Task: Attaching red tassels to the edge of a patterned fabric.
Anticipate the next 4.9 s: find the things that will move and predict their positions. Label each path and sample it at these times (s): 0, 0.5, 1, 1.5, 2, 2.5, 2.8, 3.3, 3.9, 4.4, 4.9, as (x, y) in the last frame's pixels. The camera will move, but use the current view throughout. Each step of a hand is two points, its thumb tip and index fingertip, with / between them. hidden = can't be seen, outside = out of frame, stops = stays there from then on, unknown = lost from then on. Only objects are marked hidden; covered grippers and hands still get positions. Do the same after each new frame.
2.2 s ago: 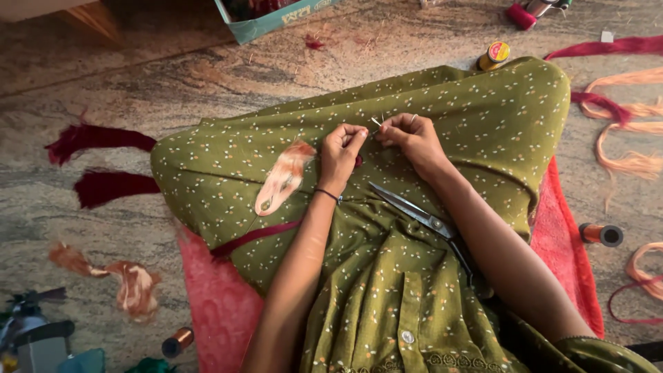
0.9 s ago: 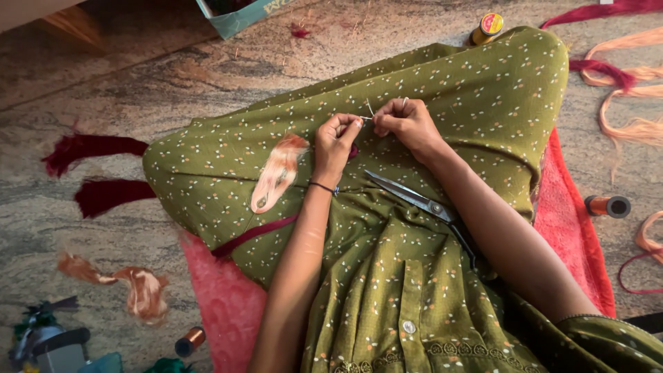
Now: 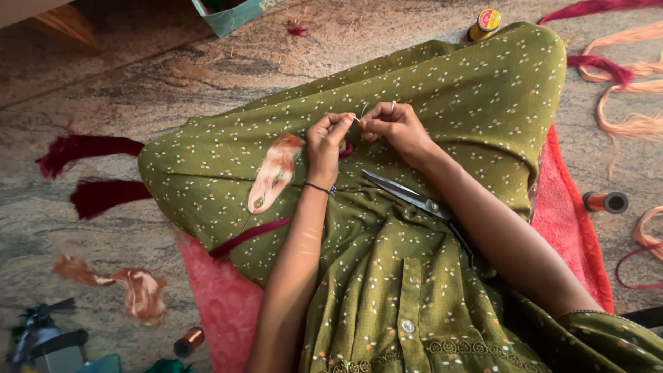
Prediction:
crimson silk thread bundle: (271, 226) (271, 226) (271, 226) (271, 226) (271, 226) (271, 226) (271, 226) (271, 226) (349, 135) (351, 150) (353, 150)
needle with thin thread: (357, 120) (356, 117) (356, 117) (355, 121) (352, 125) (353, 125) (356, 124) (354, 120) (367, 130) (363, 129) hidden
left hand: (347, 118)/(350, 119) (346, 119)/(349, 119) (346, 118)/(349, 116) (348, 118)/(352, 116) (346, 119)/(350, 118) (347, 120)/(350, 118) (351, 123)/(355, 126) (346, 118)/(354, 125) (365, 133)/(360, 122) (357, 130)/(358, 131) (356, 128)/(356, 133)
right hand: (365, 123)/(363, 125) (363, 125)/(362, 125) (365, 125)/(362, 125) (364, 126)/(362, 126) (356, 131)/(356, 136) (378, 117)/(378, 91) (361, 127)/(357, 114) (362, 123)/(363, 120) (367, 123)/(365, 125) (368, 127)/(365, 123) (364, 128)/(362, 128)

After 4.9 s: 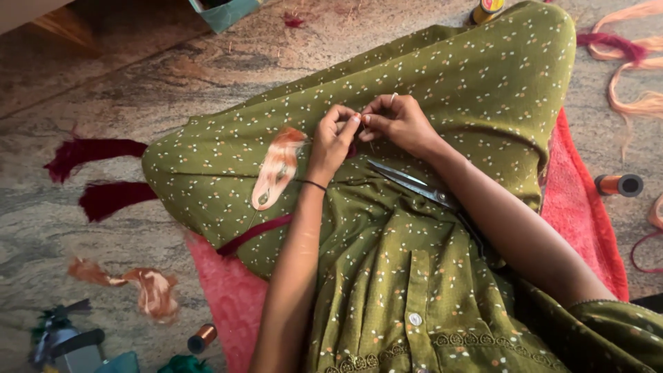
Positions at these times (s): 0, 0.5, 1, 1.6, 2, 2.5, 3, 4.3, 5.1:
crimson silk thread bundle: (354, 140) (348, 130) (349, 131) (348, 110) (344, 109) (342, 110) (337, 121) (334, 125) (338, 130)
needle with thin thread: hidden hidden hidden hidden (357, 106) (357, 98) (345, 116) (344, 111) (344, 125)
left hand: (357, 117)/(357, 122) (374, 131)/(355, 121) (375, 127)/(348, 123) (371, 111)/(349, 105) (349, 103)/(347, 111) (345, 111)/(340, 106) (336, 113)/(332, 113) (341, 123)/(333, 126) (329, 117)/(340, 132)
right hand: (365, 117)/(363, 117) (364, 123)/(363, 123) (363, 117)/(361, 118) (364, 96)/(363, 99) (365, 105)/(359, 107) (366, 103)/(363, 109) (354, 121)/(355, 115) (353, 119)/(355, 115) (350, 131)/(347, 123)

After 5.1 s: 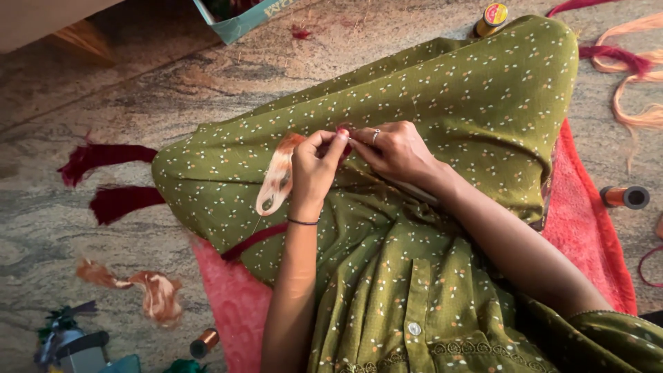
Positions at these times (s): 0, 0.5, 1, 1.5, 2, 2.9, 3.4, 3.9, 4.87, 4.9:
crimson silk thread bundle: (343, 143) (346, 146) (346, 144) (343, 142) (343, 144) (316, 135) (354, 138) outside (441, 102) (443, 107)
needle with thin thread: (349, 139) (350, 138) (348, 138) (348, 128) (353, 127) (355, 113) (381, 85) outside hidden hidden
left hand: (335, 131)/(345, 146) (341, 135)/(345, 143) (340, 142)/(346, 152) (344, 154)/(347, 164) (341, 163)/(343, 172) (353, 157)/(349, 172) (328, 196)/(320, 204) (326, 185)/(318, 170) (398, 177)/(404, 167) (401, 178)/(407, 169)
right hand: (355, 145)/(352, 137) (359, 145)/(355, 137) (358, 142)/(359, 140) (357, 133)/(368, 140) (362, 133)/(371, 137) (359, 122)/(376, 131) (388, 84)/(397, 98) outside (479, 126)/(485, 121) (502, 119)/(506, 118)

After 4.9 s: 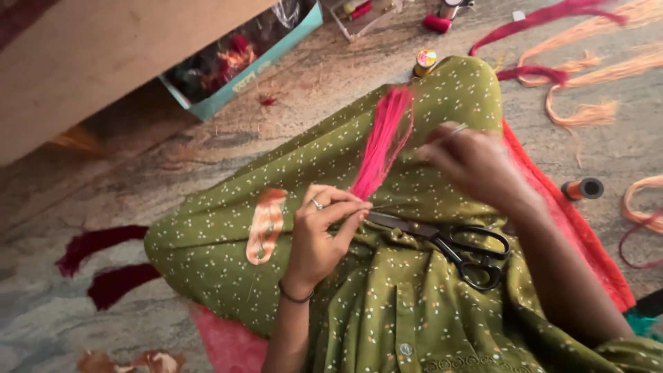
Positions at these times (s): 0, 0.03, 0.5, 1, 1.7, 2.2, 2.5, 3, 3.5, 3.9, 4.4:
crimson silk thread bundle: (382, 143) (385, 146) (424, 117) (437, 113) (447, 110) (452, 108) (443, 117) (437, 115) (438, 120) (435, 116) (430, 121)
brown comb: hidden hidden (498, 179) (484, 182) (471, 111) (410, 152) (426, 141) (455, 121) (481, 112) (477, 101) (500, 74)
left hand: (361, 212)/(365, 203) (364, 212)/(367, 204) (428, 101)/(431, 96) unknown
right hand: (424, 155)/(430, 150) (443, 146)/(449, 144) (486, 211)/(506, 207) (479, 215)/(493, 210) (484, 130)/(484, 119) (427, 152)/(429, 149) (475, 117)/(474, 112) (467, 137)/(467, 127) (489, 122)/(485, 105) (487, 115)/(489, 111) (502, 99)/(502, 88)

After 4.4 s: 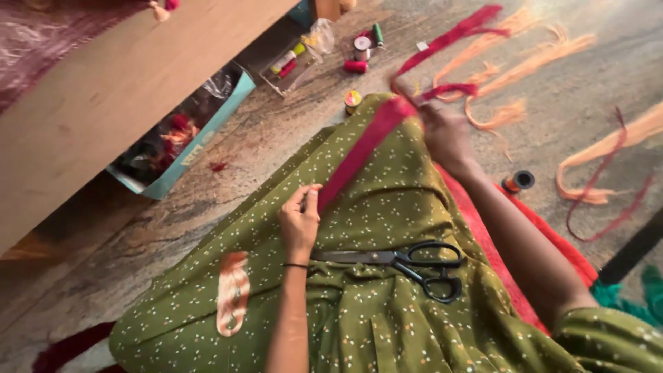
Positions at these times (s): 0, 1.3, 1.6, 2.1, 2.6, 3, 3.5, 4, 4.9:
crimson silk thread bundle: (364, 149) (355, 150) (349, 150) (363, 142) (359, 149) (359, 149) (356, 150) stops
brown comb: (408, 96) (390, 93) (376, 141) (394, 104) (406, 93) (396, 119) (382, 94) (406, 78) (380, 91)
left hand: (312, 188)/(319, 186) (310, 194)/(309, 185) (306, 195)/(304, 186) (322, 190)/(322, 185) (319, 197)/(318, 188) (319, 197)/(318, 187) (320, 197)/(318, 186) (314, 199)/(311, 188) (312, 205)/(309, 193)
right hand: (416, 116)/(414, 107) (402, 125)/(400, 120) (395, 154)/(389, 143) (410, 127)/(411, 125) (417, 114)/(416, 105) (408, 120)/(408, 118) (400, 114)/(400, 109) (413, 92)/(414, 92) (402, 112)/(403, 108)

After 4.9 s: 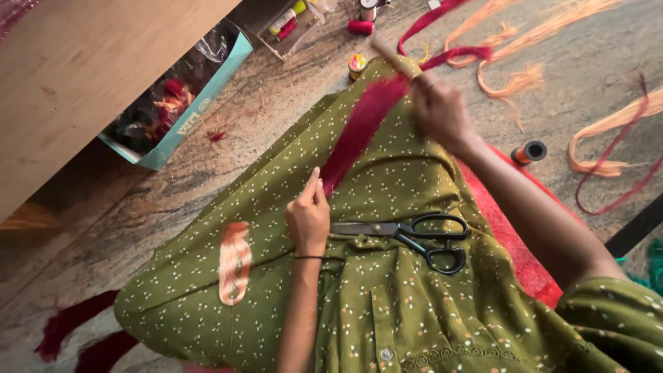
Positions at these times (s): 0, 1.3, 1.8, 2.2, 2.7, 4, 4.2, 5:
crimson silk thread bundle: (362, 126) (362, 129) (359, 133) (364, 133) (367, 139) (366, 138) (366, 140) (363, 134)
brown comb: (396, 62) hidden (399, 120) hidden hidden hidden hidden hidden
left hand: (318, 184)/(314, 171) (315, 188)/(312, 176) (316, 188)/(314, 178) (318, 191)/(316, 181) stops
right hand: (418, 87)/(419, 82) (433, 124)/(425, 118) (406, 128)/(404, 122) (415, 139)/(409, 130) (452, 119)/(450, 119) (440, 139)/(431, 136) (448, 118)/(447, 116) (416, 142)/(410, 135)

